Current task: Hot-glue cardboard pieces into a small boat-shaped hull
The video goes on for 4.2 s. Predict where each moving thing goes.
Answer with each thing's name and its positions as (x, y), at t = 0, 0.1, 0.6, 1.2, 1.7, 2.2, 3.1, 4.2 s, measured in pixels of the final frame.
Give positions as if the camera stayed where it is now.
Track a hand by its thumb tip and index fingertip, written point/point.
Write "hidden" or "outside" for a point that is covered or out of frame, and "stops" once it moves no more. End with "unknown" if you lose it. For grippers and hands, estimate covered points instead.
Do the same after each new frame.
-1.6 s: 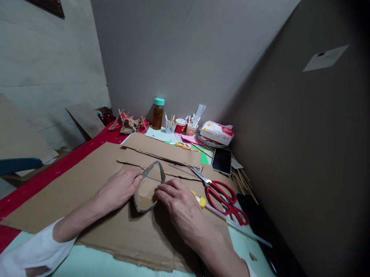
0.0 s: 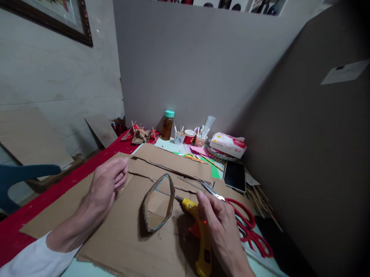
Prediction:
left hand: (130, 158)/(124, 174) (137, 162)/(130, 177) (150, 173)/(138, 187) (150, 174)/(140, 187) (154, 180)/(145, 191) (156, 187)/(154, 190) (155, 189)/(156, 180) (147, 214)/(157, 181)
right hand: (198, 192)/(208, 217) (197, 192)/(206, 217) (193, 195)/(200, 219) (192, 195)/(200, 219) (190, 197)/(195, 218) (182, 205)/(179, 208) (178, 209)/(175, 195) (163, 219)/(170, 191)

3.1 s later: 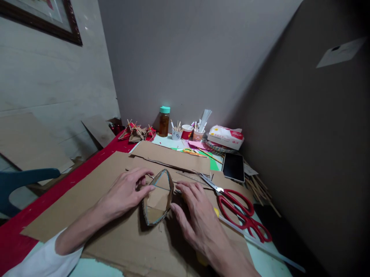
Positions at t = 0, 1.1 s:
left hand: (153, 185)/(154, 176) (146, 209)/(155, 177)
right hand: (177, 202)/(173, 189) (162, 213)/(168, 185)

